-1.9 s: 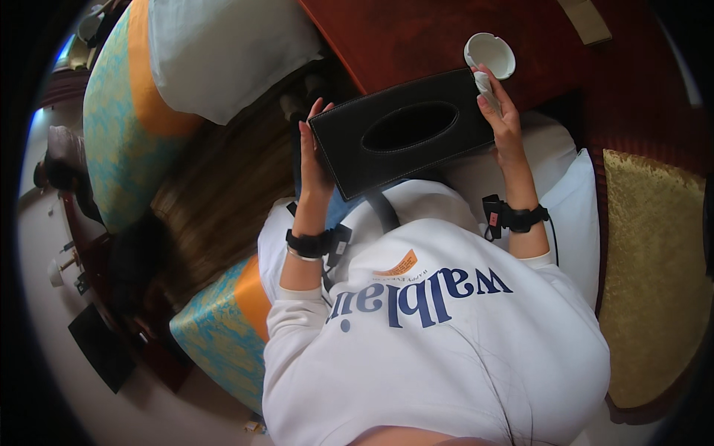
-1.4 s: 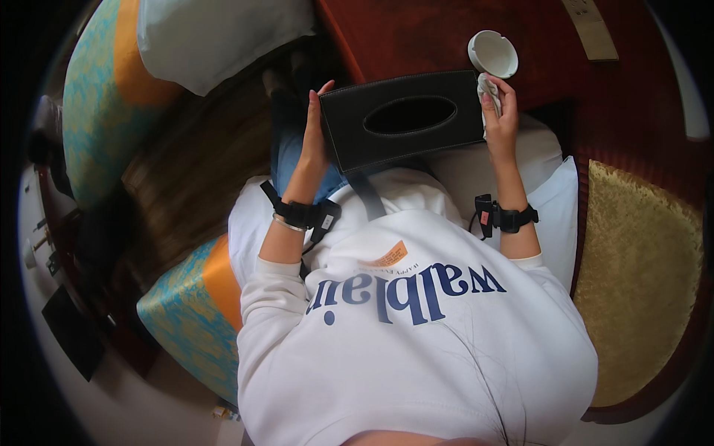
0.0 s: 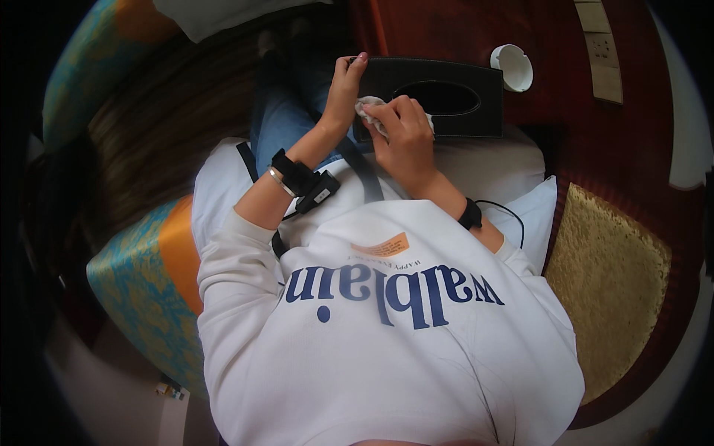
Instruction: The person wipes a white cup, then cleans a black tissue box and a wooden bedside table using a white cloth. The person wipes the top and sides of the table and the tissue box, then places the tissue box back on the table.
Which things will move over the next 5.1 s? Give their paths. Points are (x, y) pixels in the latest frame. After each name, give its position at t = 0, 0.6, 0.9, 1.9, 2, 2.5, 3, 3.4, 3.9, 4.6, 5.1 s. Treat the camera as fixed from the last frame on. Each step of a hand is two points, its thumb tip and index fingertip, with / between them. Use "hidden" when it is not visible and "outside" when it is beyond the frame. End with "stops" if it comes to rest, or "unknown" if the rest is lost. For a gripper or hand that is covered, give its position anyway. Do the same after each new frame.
black leather tissue box: (431, 99) (438, 102) (442, 105) (437, 107) (436, 106) (437, 108) (436, 104) (439, 105) (439, 105) (440, 109) (449, 108)
white cloth: (371, 110) (386, 123) (373, 80) (508, 91) (522, 102) (414, 61) (442, 63) (376, 90) (407, 154) (463, 81) (443, 108)
left hand: (361, 54)/(364, 60) (339, 49)/(375, 57) (348, 59)/(373, 61) (383, 104)/(363, 62) (383, 104)/(364, 62) (379, 111)/(369, 59) (382, 108)/(371, 61) (376, 102)/(369, 57) (376, 85)/(369, 57) (387, 112)/(371, 66) (379, 112)/(370, 65)
right hand: (371, 123)/(370, 111) (394, 137)/(391, 126) (375, 90)/(379, 82) (512, 75)/(520, 76) (527, 83)/(533, 82) (414, 71)/(422, 65) (436, 65)/(441, 61) (383, 102)/(381, 92) (417, 154)/(411, 142) (466, 78)/(471, 77) (389, 84)/(390, 74)

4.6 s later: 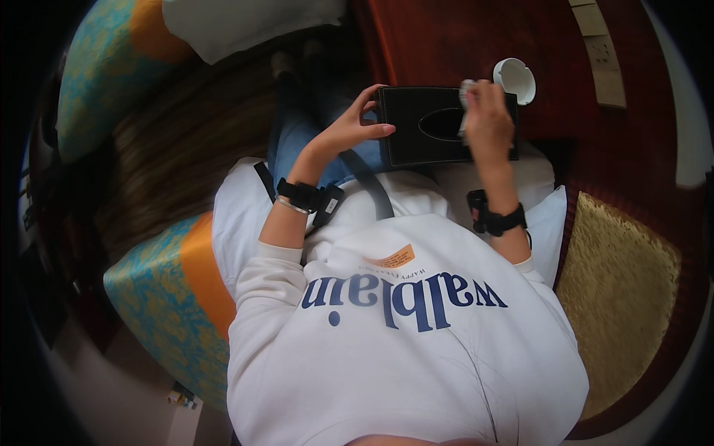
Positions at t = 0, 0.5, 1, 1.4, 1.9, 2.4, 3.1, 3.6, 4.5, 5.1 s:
white cloth: (466, 98) (448, 125) (522, 142) (506, 126) (508, 149) (410, 145) (397, 166) (391, 115) (464, 148) (507, 157)
left hand: (396, 131)/(381, 87) (389, 130)/(380, 86) (390, 128)/(379, 87) (388, 127)/(377, 87) (390, 126)/(378, 87) (382, 105)/(379, 89) (376, 93)/(383, 89) (373, 88)/(384, 90) (401, 165)/(388, 75) (399, 164)/(386, 75)
right hand: (469, 95)/(473, 94) (397, 104)/(397, 95) (527, 130)/(530, 125) (506, 124)/(507, 114) (507, 141)/(506, 130) (415, 149)/(412, 138) (405, 173)/(397, 170) (395, 119)/(386, 115) (448, 163)/(459, 137) (506, 132)/(515, 133)

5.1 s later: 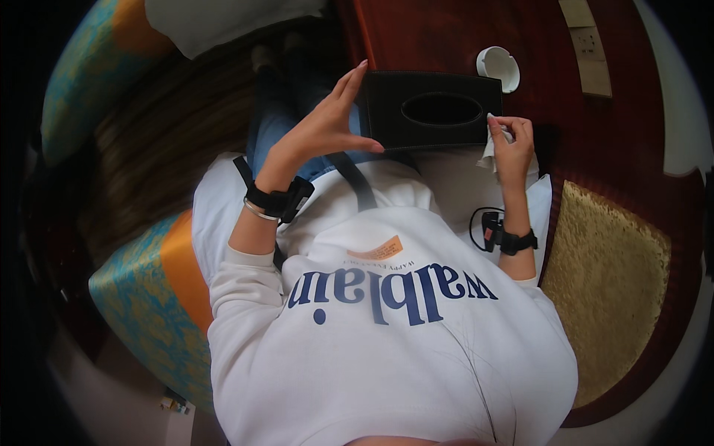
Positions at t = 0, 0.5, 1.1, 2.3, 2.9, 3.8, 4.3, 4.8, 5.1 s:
black leather tissue box: (432, 110) (436, 113) (451, 113) (451, 113) (451, 113) (440, 114) (441, 106) (433, 99) (431, 84)
white cloth: (491, 145) (386, 137) (407, 131) (340, 143) (397, 148) (441, 121) (442, 150) (501, 144) (480, 143)
left hand: (379, 154)/(365, 62) (367, 137)/(362, 64) (347, 77)/(365, 67) (337, 102)/(337, 99) (379, 146)/(385, 135) (370, 161)/(369, 73) (410, 151)/(419, 119) (422, 143)/(414, 117) (431, 145)/(428, 110)
right hand: (490, 119)/(499, 121) (380, 138)/(385, 133) (393, 82)/(373, 85) (362, 146)/(353, 103) (403, 149)/(399, 134) (442, 137)/(439, 115) (444, 154)/(441, 142) (512, 146)/(507, 134) (506, 123)/(488, 108)

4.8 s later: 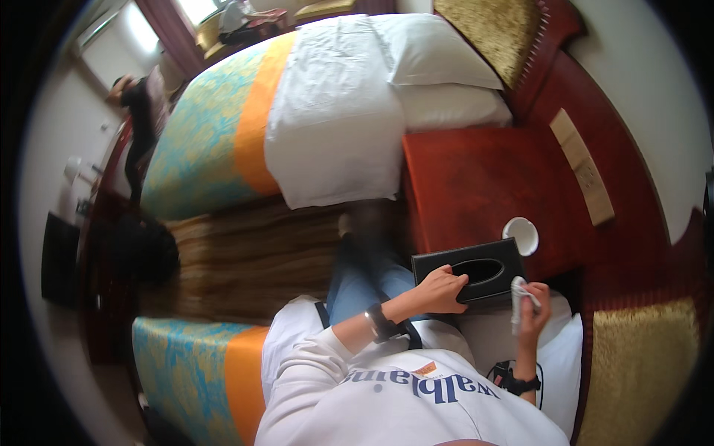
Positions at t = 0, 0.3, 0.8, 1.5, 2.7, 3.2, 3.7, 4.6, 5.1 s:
black leather tissue box: (469, 274) (459, 265) (447, 298) (368, 282) (368, 283) (386, 284) (424, 277) (433, 276) (430, 276)
left hand: (464, 308)/(459, 288) (463, 305)/(463, 282) (442, 333)/(459, 307) (339, 343)/(377, 310) (357, 316)/(393, 282) (331, 283)/(373, 263) (368, 261)/(401, 255) (391, 264)/(385, 245) (380, 258)/(392, 257)
right hand: (528, 299)/(524, 290) (526, 282)/(515, 273) (494, 276)/(496, 262) (420, 308)/(423, 265) (437, 288)/(439, 253) (503, 258)/(502, 275) (531, 268)/(525, 287) (526, 268)/(520, 283) (520, 261)/(512, 276)

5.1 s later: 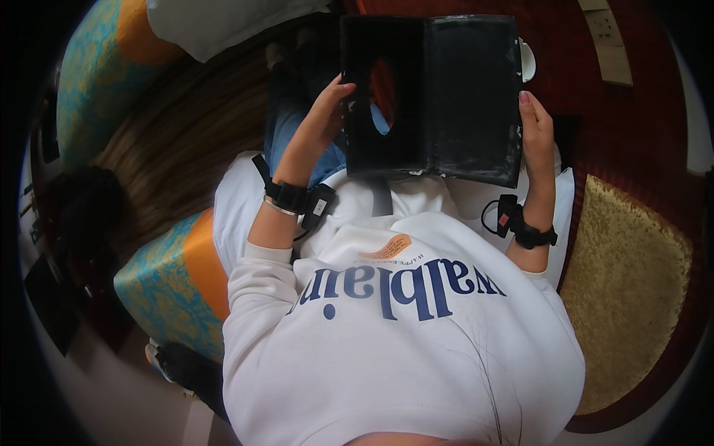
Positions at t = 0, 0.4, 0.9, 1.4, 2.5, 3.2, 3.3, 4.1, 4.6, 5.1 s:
black leather tissue box: (418, 98) (411, 98) (398, 74) (393, 90) (390, 80) (396, 77) stops
white cloth: hidden hidden (455, 103) (457, 30) (363, 167) (371, 133) (368, 134) (425, 118) (425, 108) (422, 126)
left hand: (349, 81)/(361, 78) (344, 77)/(363, 79) (329, 71)/(359, 76) (358, 86)/(350, 78) (349, 76)/(355, 73) (363, 74)/(358, 73) stops
right hand: (522, 93)/(510, 106) (494, 81)/(495, 98) (365, 82)/(381, 77) (446, 19)/(456, 3) (385, 172)/(362, 169) (382, 150)/(374, 146) (378, 148)/(369, 146) (384, 146)/(370, 144) (379, 139)/(367, 139) (369, 150)/(363, 151)

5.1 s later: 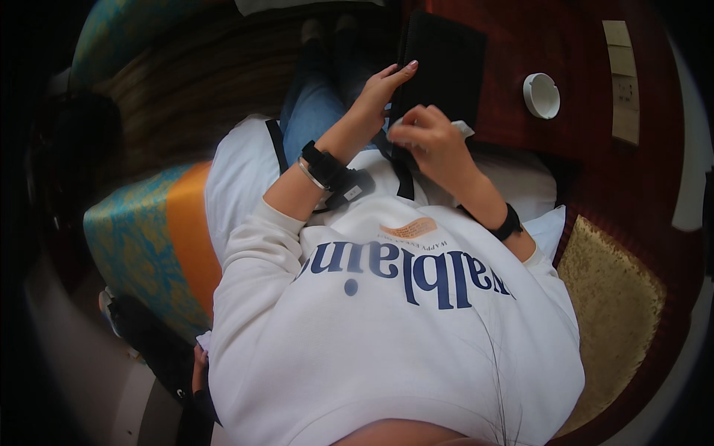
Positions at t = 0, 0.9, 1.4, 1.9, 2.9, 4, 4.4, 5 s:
black leather tissue box: (440, 80) (434, 92) (424, 90) (400, 78) (330, 57) (350, 50) (331, 58) (338, 49)
white cloth: (460, 129) (459, 140) (479, 42) (508, 64) (519, 112) (576, 139) (579, 95) (530, 56)
white ceramic ashtray cup: (541, 96) (541, 96) (541, 96) (541, 96) (545, 101) (529, 116) stops
left hand: (413, 68)/(398, 71) (409, 67)/(399, 69) (397, 66)/(390, 71) (358, 52)/(377, 63) (287, 58)/(305, 40) (306, 34)/(320, 28) (263, 76)/(291, 41) (277, 58)/(301, 36)
right hand: (403, 138)/(398, 137) (462, 157)/(456, 146) (481, 38)/(473, 28) (487, 60)/(496, 44) (528, 118)/(534, 104) (567, 121)/(577, 122) (566, 83)/(577, 79) (506, 51)/(517, 44)

